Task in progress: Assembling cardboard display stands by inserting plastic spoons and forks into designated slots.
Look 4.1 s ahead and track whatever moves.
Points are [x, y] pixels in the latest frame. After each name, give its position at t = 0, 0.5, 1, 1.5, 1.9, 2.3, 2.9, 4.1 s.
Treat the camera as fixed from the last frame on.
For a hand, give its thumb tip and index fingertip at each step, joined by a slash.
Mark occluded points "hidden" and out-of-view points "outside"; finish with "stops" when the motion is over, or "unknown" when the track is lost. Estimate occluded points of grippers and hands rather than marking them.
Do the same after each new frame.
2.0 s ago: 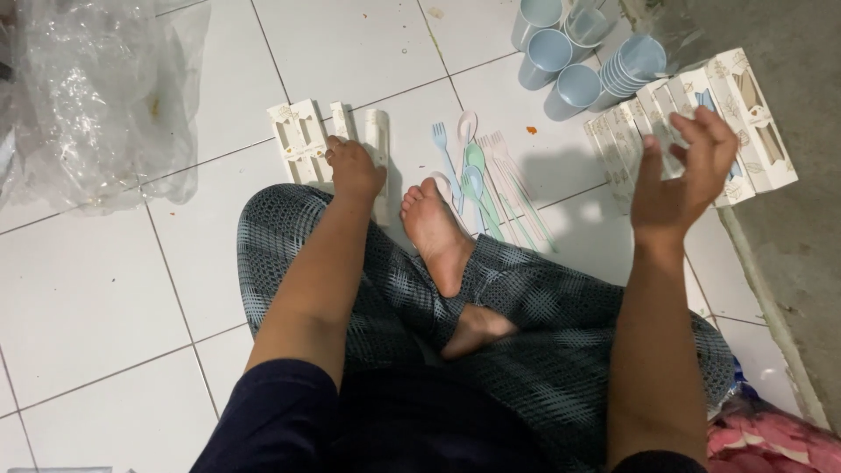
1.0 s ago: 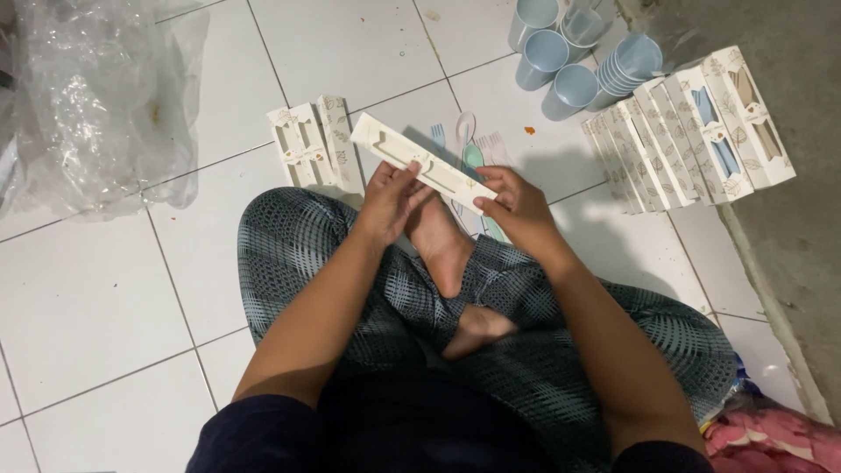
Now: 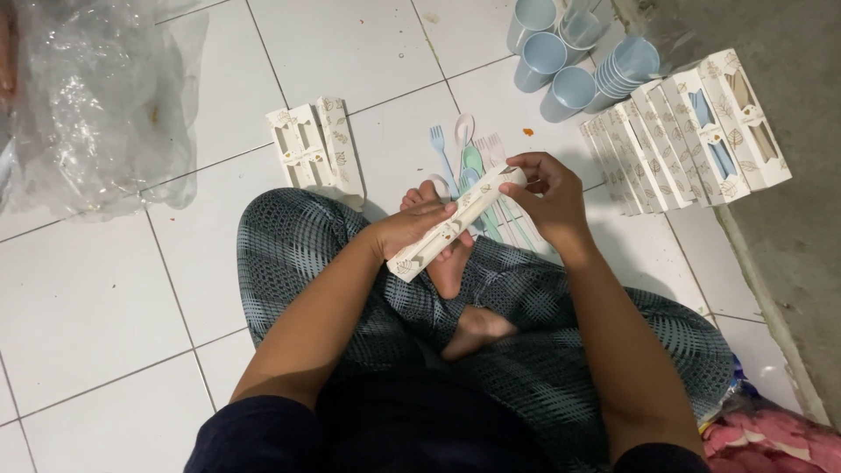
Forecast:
cream cardboard cutlery box with windows: [456, 221] [420, 173] [398, 167] [392, 171] [392, 174] [403, 189] [406, 192] [446, 228]
blue plastic spoon: [472, 184] [472, 184] [472, 184] [472, 184] [472, 184] [472, 184] [461, 197] [579, 133]
left hand: [462, 203]/[477, 215] [418, 166]/[431, 163] [384, 151]/[412, 153] [381, 149]/[403, 156] [381, 152]/[402, 160] [403, 167]/[414, 176] [408, 171]/[413, 177] [462, 198]/[471, 203]
right hand: [502, 189]/[510, 165] [548, 155]/[559, 141] [487, 199]/[484, 185] [480, 218]/[480, 201] [511, 207]/[511, 195] [474, 204]/[473, 174] [472, 203]/[464, 181] [623, 132]/[641, 106]

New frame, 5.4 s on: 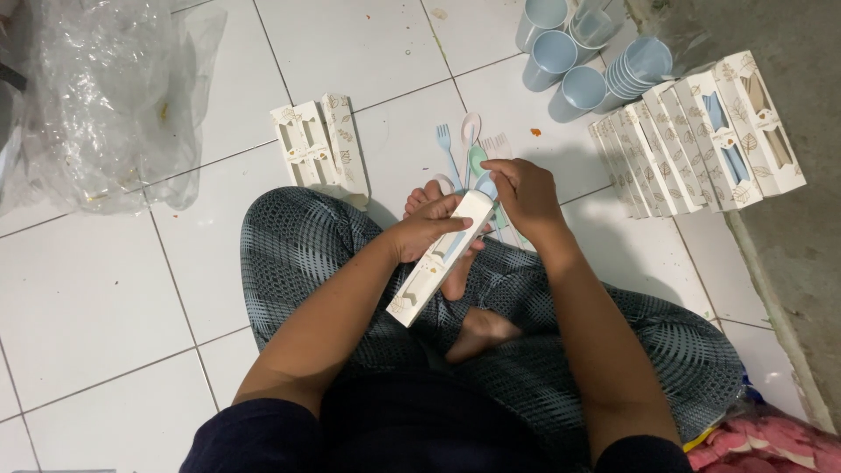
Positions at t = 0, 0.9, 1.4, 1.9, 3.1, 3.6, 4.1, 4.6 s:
cream cardboard cutlery box with windows: [440, 258] [410, 206] [414, 210] [418, 213] [442, 248] stops
blue plastic spoon: [467, 221] [399, 164] [404, 168] [409, 172] [459, 211] [463, 216] stops
blue plastic fork: [452, 160] [452, 160] [466, 174] [478, 186] [534, 135] [508, 155] [508, 159] [520, 163]
green plastic spoon: [485, 176] [485, 176] [488, 174] [507, 190] stops
left hand: [475, 223]/[482, 210] [402, 159]/[399, 152] [409, 162]/[405, 154] [413, 168]/[410, 160] [470, 212]/[475, 195] [473, 217]/[481, 198] stops
right hand: [498, 171]/[482, 164] [455, 203]/[445, 181] [464, 207]/[468, 191] [481, 204]/[482, 192] [516, 144]/[521, 143] [495, 173]/[506, 168] [499, 173]/[540, 119] [548, 138]/[553, 120]

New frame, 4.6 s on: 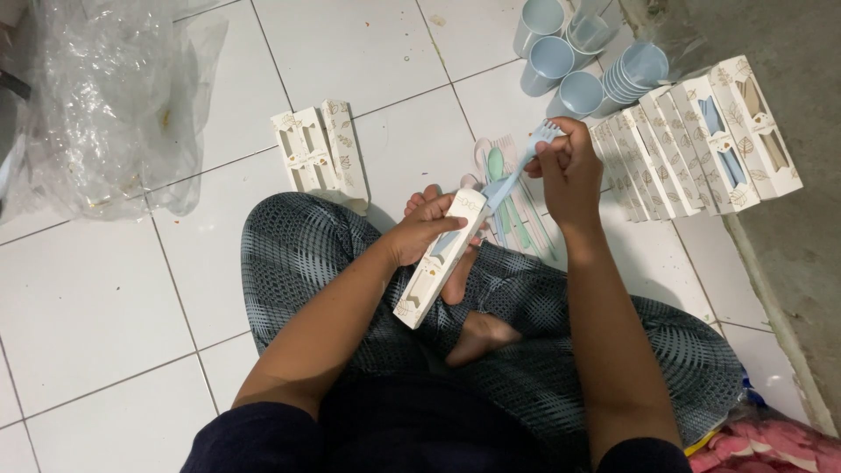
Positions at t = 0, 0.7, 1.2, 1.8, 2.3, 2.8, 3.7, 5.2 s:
blue plastic fork: [518, 168] [512, 169] [482, 193] [521, 163] [503, 230] [503, 230] [537, 149] [469, 220]
right hand: [546, 143]/[550, 125] [537, 151]/[545, 126] [521, 151]/[514, 153] [574, 133]/[568, 131] [511, 175]/[498, 156] [513, 169]/[508, 168] [591, 126]/[600, 129] [498, 176]/[501, 170]

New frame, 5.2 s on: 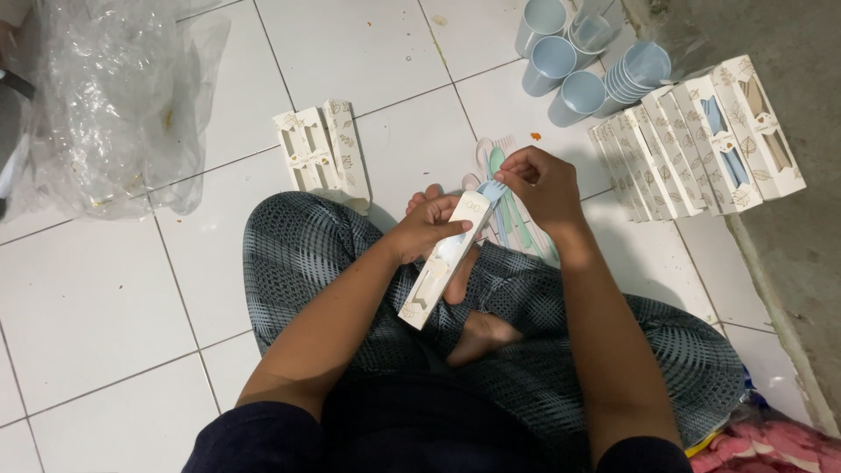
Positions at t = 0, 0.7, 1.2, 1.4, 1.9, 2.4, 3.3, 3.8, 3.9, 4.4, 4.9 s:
cream cardboard cutlery box with windows: [444, 259] [444, 257] [443, 257] [440, 262] [475, 222] [473, 225] [464, 202] [433, 180] stops
blue plastic spoon: [461, 231] [447, 250] [443, 257] [440, 262] [475, 222] [473, 225] hidden hidden hidden hidden hidden
blue plastic fork: [470, 219] [453, 242] [445, 251] [444, 255] [478, 216] [477, 221] [466, 199] [433, 178] stops
left hand: [476, 229]/[479, 209] [474, 224]/[477, 204] [472, 222]/[474, 202] [474, 222]/[476, 201] [471, 209]/[482, 231] [479, 218]/[477, 220] [460, 199]/[464, 214] [420, 171]/[436, 196] stops
right hand: [500, 175]/[503, 169] [485, 187]/[480, 184] [484, 186]/[475, 196] [462, 211]/[467, 211] [509, 170]/[513, 166] [501, 177]/[509, 181] [513, 154]/[535, 134] [507, 220]/[509, 231] [506, 224]/[509, 233] stops

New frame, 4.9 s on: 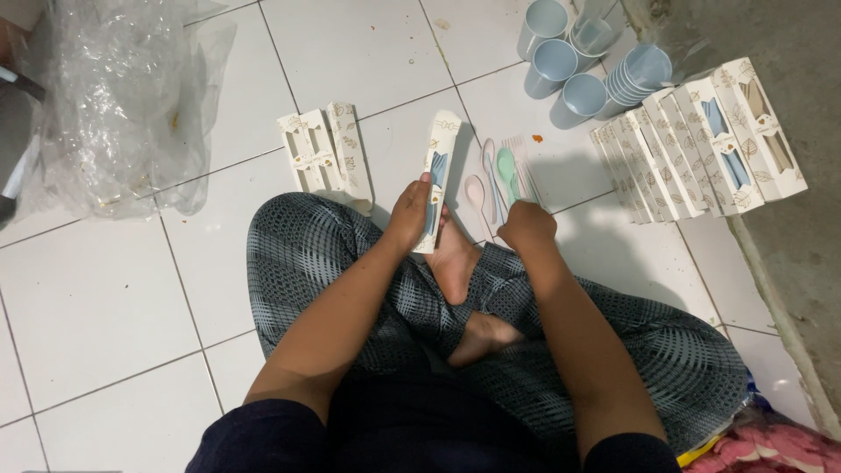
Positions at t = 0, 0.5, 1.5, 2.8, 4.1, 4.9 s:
cream cardboard cutlery box with windows: [436, 183] [443, 182] [476, 192] [472, 197] [459, 189] [433, 180]
blue plastic fork: [436, 180] [443, 179] [474, 202] [475, 206] [460, 189] [433, 177]
blue plastic chopstick: [501, 201] [525, 186] [599, 135] [494, 183] hidden hidden
left hand: [425, 172]/[439, 196] [434, 172]/[445, 194] [463, 202]/[468, 201] [467, 209]/[467, 203] [451, 187]/[455, 195] [421, 170]/[438, 192]
right hand: [504, 228]/[514, 233] [547, 200]/[546, 198] [661, 116]/[673, 105] [522, 155]/[526, 145] [514, 194]/[512, 196] [513, 246]/[528, 242]

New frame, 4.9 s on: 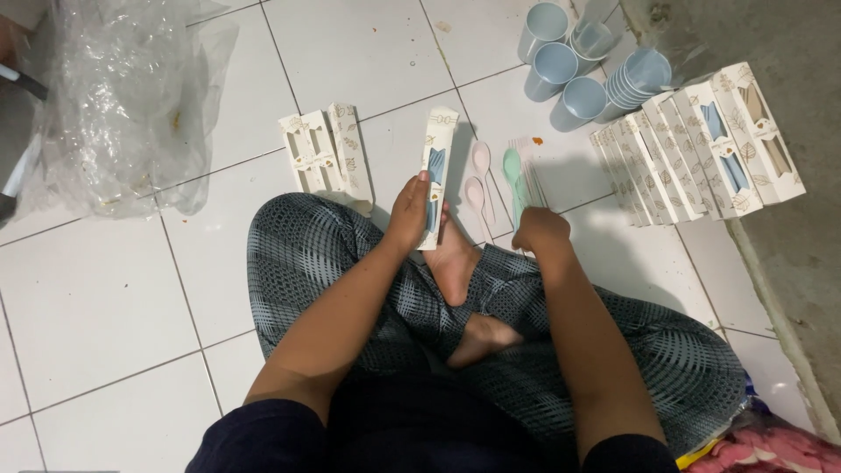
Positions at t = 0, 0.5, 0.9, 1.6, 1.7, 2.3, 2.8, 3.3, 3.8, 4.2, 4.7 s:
cream cardboard cutlery box with windows: [434, 180] [437, 179] [441, 183] [450, 192] [453, 197] [469, 221] [470, 225] [470, 234] [467, 221] stops
blue plastic fork: [434, 177] [438, 177] [441, 180] [451, 189] [455, 195] [470, 218] [473, 222] [473, 231] [470, 218] stops
blue plastic chopstick: [518, 217] [519, 209] [528, 163] [589, 134] [591, 136] [594, 138] [546, 158] [531, 181] hidden hidden hidden
left hand: [422, 171]/[439, 192] [425, 170]/[442, 192] [428, 170]/[446, 192] [441, 173]/[458, 203] [447, 177]/[464, 212] [472, 198]/[470, 252] [478, 206]/[474, 255] [477, 216]/[470, 256] [478, 211]/[474, 236] [474, 201]/[475, 238] [487, 214]/[480, 236]
right hand: [513, 247]/[528, 243] [510, 210]/[522, 213] [533, 174]/[530, 163] [573, 137]/[564, 135] [575, 137]/[567, 136] [577, 148]/[655, 107] [540, 167]/[578, 120] [559, 153]/[557, 143] [526, 170]/[520, 174] [511, 180]/[518, 178] [512, 188]/[522, 186]

